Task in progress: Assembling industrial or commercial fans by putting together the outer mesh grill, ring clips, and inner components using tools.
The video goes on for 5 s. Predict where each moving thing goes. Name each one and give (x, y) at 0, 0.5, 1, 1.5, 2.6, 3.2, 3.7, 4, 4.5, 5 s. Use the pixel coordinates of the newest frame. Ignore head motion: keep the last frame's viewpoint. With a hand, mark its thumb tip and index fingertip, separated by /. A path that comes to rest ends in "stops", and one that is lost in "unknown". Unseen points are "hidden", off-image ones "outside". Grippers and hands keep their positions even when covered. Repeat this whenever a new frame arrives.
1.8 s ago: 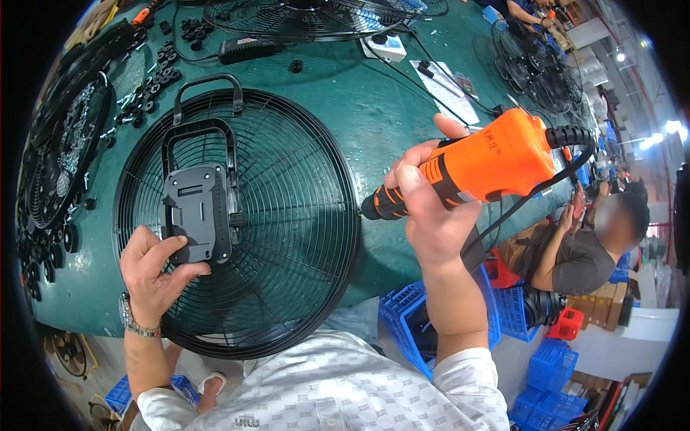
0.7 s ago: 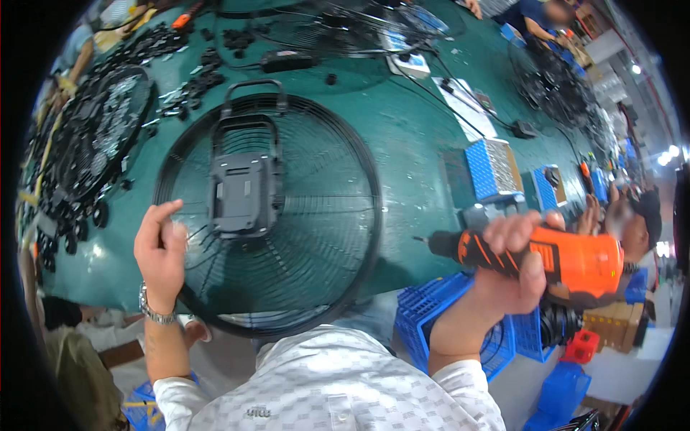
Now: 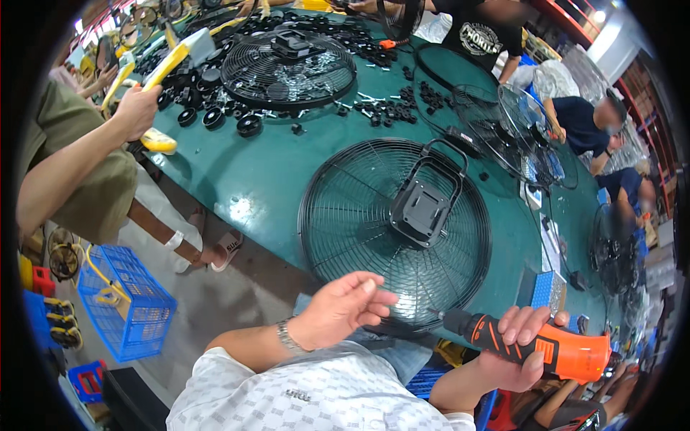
orange electric screwdriver: (528, 343) (524, 375) (518, 375) (518, 369) (541, 288) (509, 219) (489, 190) (494, 194) (506, 208) (481, 157)
left hand: (366, 284)/(380, 281) (397, 294)/(413, 302) (412, 287)/(426, 305) (412, 289)/(423, 311) (327, 197)/(308, 179) (341, 222)/(312, 197) (340, 233)/(311, 200) (339, 237)/(310, 203) (341, 220)/(314, 191) (344, 212)/(317, 188)
right hand: (539, 361)/(562, 310) (538, 400)/(572, 348) (525, 411)/(566, 359) (526, 405)/(565, 351) (579, 314)/(599, 250) (549, 227)/(562, 174) (521, 184)/(540, 144) (526, 188)/(543, 152) (544, 213)/(559, 168) (528, 136)/(518, 100)

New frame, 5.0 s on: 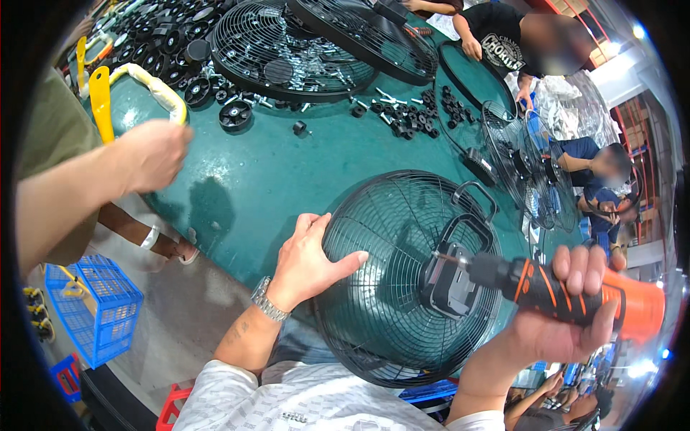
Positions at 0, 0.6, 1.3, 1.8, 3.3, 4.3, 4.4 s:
orange electric screwdriver: (566, 293) (467, 172) (436, 168) (433, 166) (401, 154) (403, 156) (395, 150)
right hand: (617, 313)/(619, 249) (444, 141)/(472, 124) (400, 148)/(430, 130) (391, 149)/(423, 130) (356, 156)/(380, 132) (355, 164)/(373, 136) (334, 172)/(355, 132)

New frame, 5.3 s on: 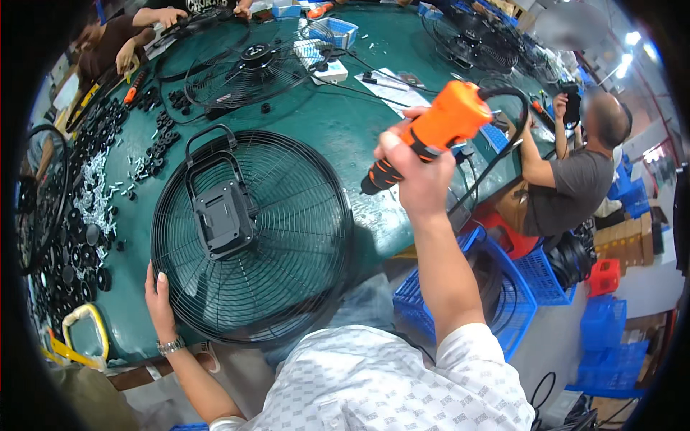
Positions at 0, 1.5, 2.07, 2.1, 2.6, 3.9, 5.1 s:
orange electric screwdriver: (429, 136) (347, 117) (502, 186) (503, 197) (470, 256) (515, 272) (510, 243)
black round fan grill with motor and handle: (252, 235) (251, 240) (247, 238) (248, 239) (241, 203) stops
left hand: (160, 276)/(152, 262) (157, 280)/(156, 272) (155, 277)/(154, 272) (155, 277)/(154, 272) (217, 338)/(192, 321) (315, 329)/(320, 318) (352, 255)/(360, 243)
right hand: (386, 140)/(406, 115) (323, 148)/(329, 125) (481, 183)/(489, 143) (505, 199)/(512, 157) (474, 266)/(473, 226) (539, 270)/(532, 262) (520, 236)/(521, 241)

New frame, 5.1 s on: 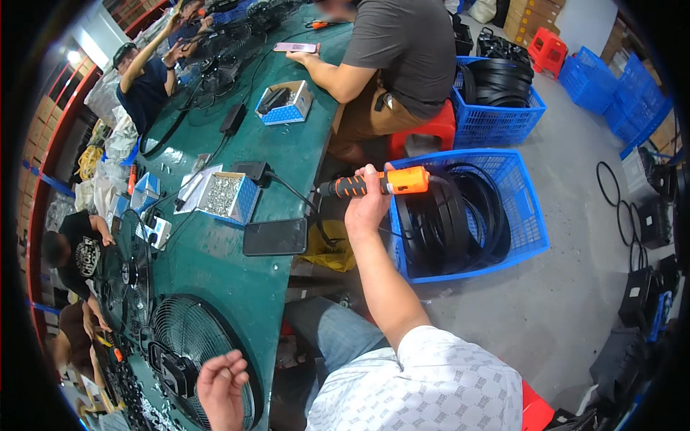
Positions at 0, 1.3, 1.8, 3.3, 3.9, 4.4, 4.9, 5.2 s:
orange electric screwdriver: (375, 184) (463, 204) (466, 203) (247, 324) (246, 327) (238, 333) (225, 363) (224, 371)
left hand: (224, 370)/(223, 358) (235, 195)/(233, 196) (215, 179)/(220, 180) (283, 385)/(281, 379) (277, 381)/(280, 375) (265, 379)/(269, 372) (247, 371)/(259, 370) (247, 371)/(262, 370)
right hand: (372, 169)/(389, 163) (490, 192)/(484, 179) (497, 192)/(490, 175) (256, 316)/(232, 283) (252, 318)/(229, 282) (242, 322)/(217, 287) (226, 368)/(197, 327) (224, 385)/(203, 332)

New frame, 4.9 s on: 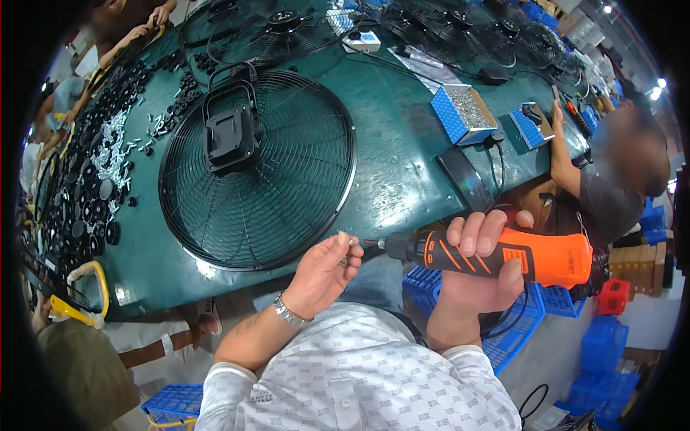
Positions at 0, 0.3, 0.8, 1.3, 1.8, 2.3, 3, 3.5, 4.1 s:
orange electric screwdriver: (491, 253) (482, 258) (484, 260) (480, 256) (475, 225) (412, 161) (395, 158) (401, 164) (407, 170)
left hand: (341, 233)/(353, 246) (342, 233)/(356, 248) (346, 237)/(360, 252) (344, 234)/(362, 247) (335, 256)/(352, 266) (180, 269)/(200, 271) (167, 244)/(176, 238) (175, 264)/(184, 254) (285, 274)/(297, 275)
right hand: (521, 270)/(525, 211) (501, 278)/(509, 212) (495, 279)/(505, 216) (489, 276)/(501, 213) (496, 241)/(500, 175) (387, 164)/(400, 114) (373, 161)/(386, 115) unknown

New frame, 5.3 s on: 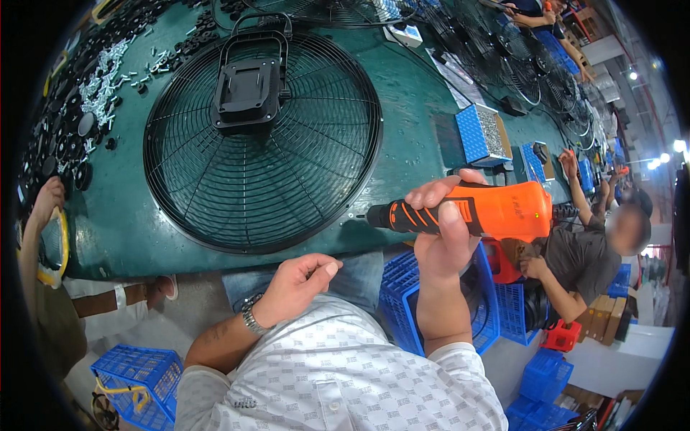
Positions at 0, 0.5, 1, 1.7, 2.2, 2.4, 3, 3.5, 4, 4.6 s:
orange electric screwdriver: (466, 212) (455, 209) (481, 235) (501, 259) (497, 259) (493, 257) (487, 250) (466, 233) (453, 219) (445, 173)
small silver screw: hidden hidden hidden hidden (361, 225) (360, 225) (357, 224) (352, 212) (350, 209) hidden
left hand: (334, 269)/(340, 270) (335, 272)/(340, 272) (351, 247)/(357, 233) (363, 241)/(357, 241) (354, 223)/(361, 232) (353, 222)/(361, 232) (349, 219)/(360, 228) (348, 217)/(356, 219) (347, 215)/(356, 218) (341, 297)/(349, 297)
right hand: (439, 206)/(466, 170) (434, 203)/(454, 169) (474, 231)/(489, 192) (501, 259)/(516, 220) (504, 271)/(518, 220) (499, 268)/(514, 216) (491, 261)/(507, 210) (476, 252)/(495, 192) (457, 235)/(478, 179) (390, 174)/(425, 127)

